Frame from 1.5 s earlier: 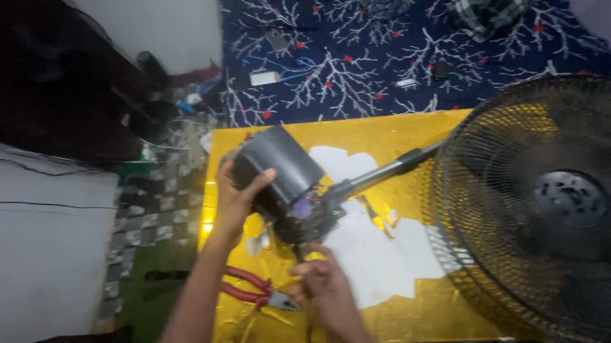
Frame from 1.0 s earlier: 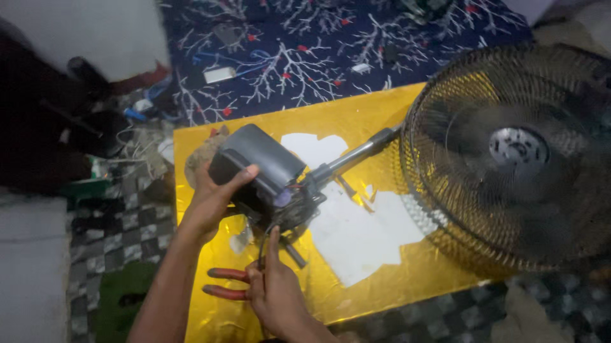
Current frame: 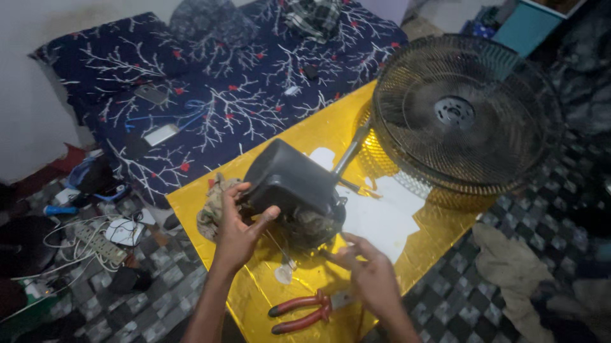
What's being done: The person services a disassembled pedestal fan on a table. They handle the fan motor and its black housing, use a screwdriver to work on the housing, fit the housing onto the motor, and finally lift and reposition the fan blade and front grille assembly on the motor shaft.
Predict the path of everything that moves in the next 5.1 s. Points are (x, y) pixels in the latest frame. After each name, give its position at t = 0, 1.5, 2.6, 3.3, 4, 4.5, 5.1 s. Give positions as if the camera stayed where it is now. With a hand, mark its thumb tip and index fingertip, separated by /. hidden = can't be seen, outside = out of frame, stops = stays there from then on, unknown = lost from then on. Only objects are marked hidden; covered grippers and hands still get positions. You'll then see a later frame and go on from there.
black motor housing: (289, 181) (285, 205) (296, 206) (275, 229) (277, 226) (280, 225) (274, 223)
black power cord: (351, 269) (368, 242) (395, 202) (376, 225) (371, 228) (369, 226) (376, 225)
left hand: (274, 210)/(247, 185) (273, 195)/(261, 169) (297, 208)/(249, 184) (272, 237)/(239, 208) (279, 246)/(244, 209) (282, 251)/(246, 210) (271, 238)/(236, 205)
right hand: (343, 255)/(344, 237) (357, 240)/(344, 232) (375, 197)/(366, 194) (345, 219)/(333, 220) (339, 218)/(327, 227) (338, 213)/(326, 221) (340, 212)/(328, 217)

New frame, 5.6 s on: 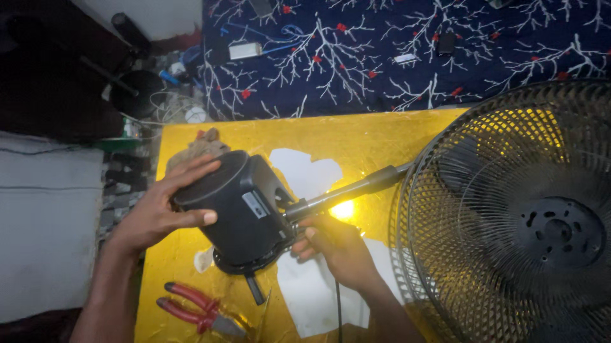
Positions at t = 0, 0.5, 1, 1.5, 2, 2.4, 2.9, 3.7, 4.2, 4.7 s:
black motor housing: (234, 207) (241, 202) (242, 200) (242, 199) (243, 200) (242, 201) (246, 202) (257, 206) (281, 189) (290, 188)
fan motor with metal pole: (254, 255) (254, 255) (254, 255) (254, 255) (254, 255) (254, 255) (254, 255) (254, 255) (274, 243) (280, 243)
black power cord: (337, 281) (342, 274) (337, 266) (336, 262) (338, 266) (335, 265) (340, 268) (353, 262) (361, 273) (357, 264)
left hand: (213, 219)/(219, 166) (220, 218)/(222, 161) (223, 219)/(228, 161) (227, 219)/(228, 162) (229, 215)/(229, 159) (233, 211)/(230, 158) (235, 222)/(231, 166) (251, 225)/(241, 167) (220, 167)/(251, 163) (240, 189)/(268, 184)
right hand: (310, 231)/(299, 225) (314, 229)/(305, 223) (313, 223)/(304, 217) (307, 223)/(306, 213) (303, 231)/(302, 216) (305, 225)/(301, 213) (299, 227)/(304, 208) (317, 227)/(322, 200) (340, 188)/(342, 197) (335, 178)/(338, 184)

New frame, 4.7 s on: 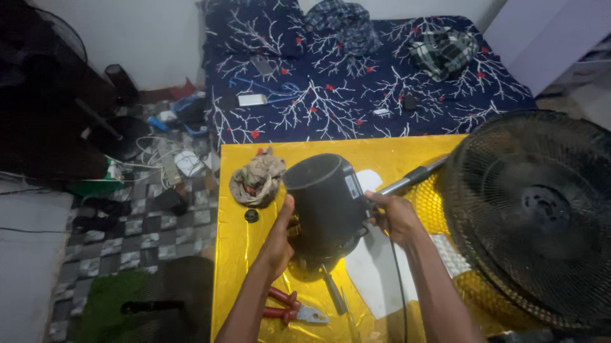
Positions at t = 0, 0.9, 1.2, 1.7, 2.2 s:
black motor housing: (325, 203) (339, 227) (349, 254) (345, 254) (334, 257)
fan motor with metal pole: (329, 248) (368, 258) (362, 264) (351, 250) (343, 252)
black power cord: (396, 262) (401, 262) (397, 267) (384, 275) (377, 281)
left hand: (286, 202)/(297, 204) (292, 228)/(367, 239) (315, 247)/(366, 257) (316, 263)/(292, 239) (320, 277)/(286, 244)
right hand: (365, 191)/(365, 197) (378, 180)/(388, 189) (385, 192)/(392, 210) (393, 202)/(388, 207) (386, 228)/(381, 206)

